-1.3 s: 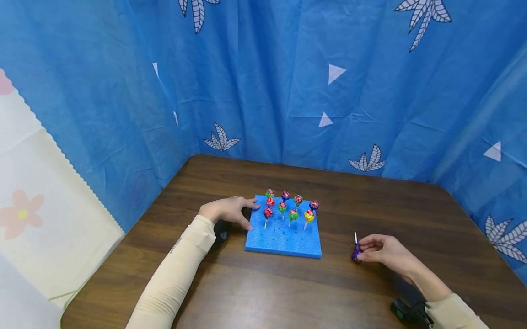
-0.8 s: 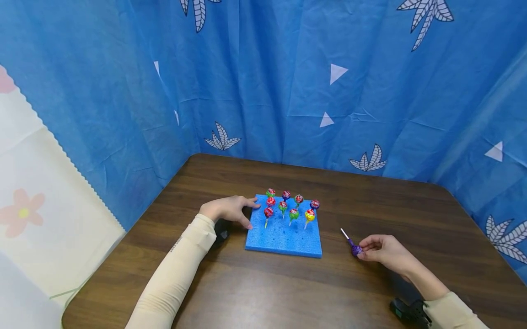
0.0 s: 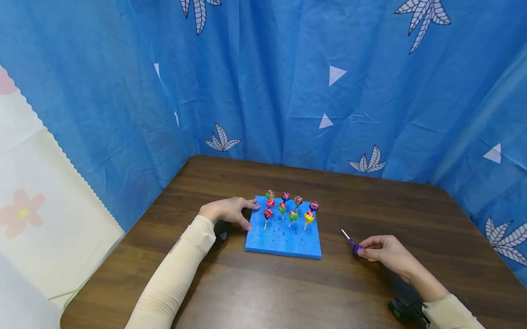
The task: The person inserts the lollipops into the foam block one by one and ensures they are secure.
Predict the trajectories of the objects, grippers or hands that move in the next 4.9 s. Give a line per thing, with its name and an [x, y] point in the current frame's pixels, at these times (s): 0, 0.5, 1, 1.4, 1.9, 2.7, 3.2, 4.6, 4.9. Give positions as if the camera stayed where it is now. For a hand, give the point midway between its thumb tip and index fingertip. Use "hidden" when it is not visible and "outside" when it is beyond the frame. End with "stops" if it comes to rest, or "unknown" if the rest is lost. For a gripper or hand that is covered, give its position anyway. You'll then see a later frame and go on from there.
purple lollipop: [354, 245] [351, 241] [350, 229] [349, 224] [345, 220] [331, 213] [316, 210] [287, 222] [286, 222]
right hand: [359, 253] [357, 248] [356, 235] [356, 229] [352, 219] [337, 206] [320, 205] [288, 219] [287, 219]

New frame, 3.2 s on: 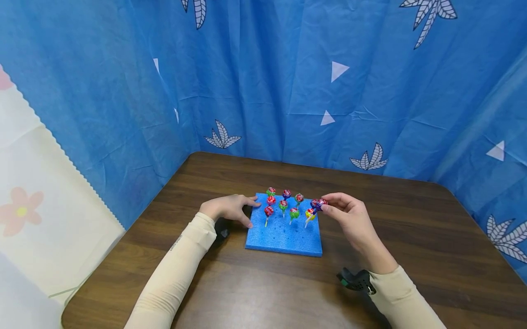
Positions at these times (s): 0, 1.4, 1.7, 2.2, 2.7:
purple lollipop: [318, 208] [288, 220] stops
right hand: [322, 203] [289, 217] [288, 217] [285, 220] [286, 221]

